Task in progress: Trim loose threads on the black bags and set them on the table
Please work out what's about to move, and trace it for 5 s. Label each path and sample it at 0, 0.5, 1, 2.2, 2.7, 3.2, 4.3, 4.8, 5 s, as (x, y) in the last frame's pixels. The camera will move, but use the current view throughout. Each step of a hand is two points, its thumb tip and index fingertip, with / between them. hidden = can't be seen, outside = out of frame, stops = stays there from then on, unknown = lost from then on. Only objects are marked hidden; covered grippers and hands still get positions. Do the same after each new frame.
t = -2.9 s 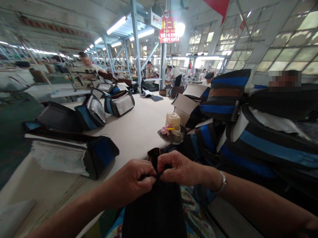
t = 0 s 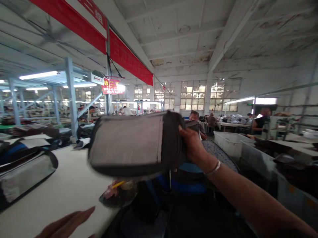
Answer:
black bag with grey lining panel: (137, 145) (181, 127) hidden (164, 144) stops
right hand: (178, 126)/(176, 131) (185, 120)/(185, 121) (154, 151)/(156, 156) outside outside outside outside outside outside

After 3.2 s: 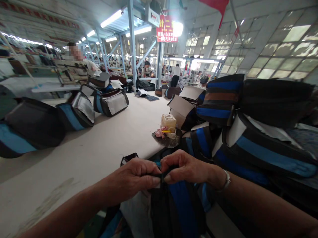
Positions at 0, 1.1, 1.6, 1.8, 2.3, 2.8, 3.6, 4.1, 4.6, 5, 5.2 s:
black bag with royal blue stripe: (166, 202) (166, 204) (166, 205) (166, 203) (164, 202) (163, 202) (178, 203) (131, 214) (123, 235) (129, 233) (129, 234)
left hand: (162, 182)/(159, 190) (159, 186)/(154, 192) (158, 188)/(156, 194) (158, 186)/(157, 193) (159, 183)/(156, 189) (159, 176)/(157, 184) (166, 191)/(163, 198) (106, 210)/(109, 215) (127, 231)/(123, 237) (123, 231)/(124, 237) (133, 227)/(123, 235)
right hand: (166, 184)/(167, 180) (166, 188)/(167, 182) (166, 181)/(169, 181) (166, 187)/(168, 172) (168, 179)/(166, 178) (172, 179)/(170, 183) (186, 186)/(186, 187) (144, 216)/(146, 192) (133, 223)/(140, 216) (133, 230)/(137, 218) (133, 226)/(138, 218)

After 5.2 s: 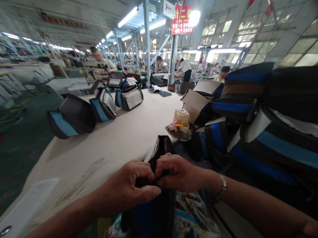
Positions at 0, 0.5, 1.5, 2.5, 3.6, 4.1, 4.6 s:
black bag with royal blue stripe: (152, 196) (151, 195) (151, 198) (152, 191) (161, 154) (143, 152) (155, 156)
left hand: (156, 188)/(149, 192) (150, 184)/(147, 191) (157, 181)/(146, 196) (151, 170)/(140, 182) unknown
right hand: (156, 187)/(159, 183) (157, 192)/(159, 178) (163, 193)/(158, 192) (167, 169)/(168, 168) (160, 169)/(157, 157) (173, 165)/(174, 166) (165, 152)/(169, 153)

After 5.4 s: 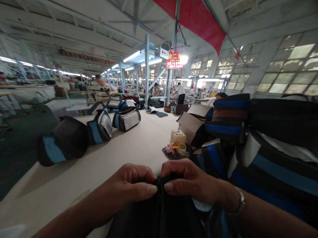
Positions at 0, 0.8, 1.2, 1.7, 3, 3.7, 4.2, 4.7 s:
black bag with royal blue stripe: (159, 213) (160, 197) (161, 198) (156, 203) (151, 218) (153, 227) (157, 229) (156, 233)
left hand: (158, 188)/(155, 195) (163, 179)/(156, 186) (156, 179)/(154, 189) (169, 182)/(145, 193) (145, 197)/(145, 202) (160, 215)/(152, 212) (158, 208)/(154, 217) (157, 207)/(152, 217)
right hand: (166, 190)/(167, 188) (166, 181)/(165, 179) (165, 180)/(164, 177) (178, 197)/(174, 203) (141, 209)/(143, 205) (163, 203)/(162, 200) (163, 203)/(163, 197) (166, 201)/(162, 199)

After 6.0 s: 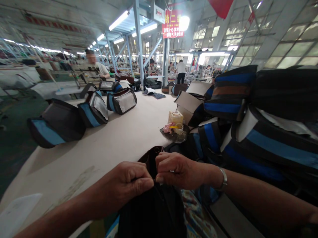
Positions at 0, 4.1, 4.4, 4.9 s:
black bag with light blue stripe: (122, 101) (122, 101) (118, 105) (119, 130)
right hand: (156, 183)/(171, 182) (116, 107)/(119, 105) (105, 105)/(108, 103) (112, 126)/(113, 125)

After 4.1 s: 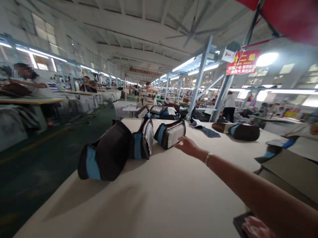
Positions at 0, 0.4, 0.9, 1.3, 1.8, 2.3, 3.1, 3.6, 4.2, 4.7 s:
black bag with light blue stripe: (170, 134) (168, 135) (171, 205) hidden hidden hidden hidden hidden hidden hidden
right hand: (174, 145)/(177, 141) (159, 134)/(162, 131) (176, 208)/(177, 203) unknown

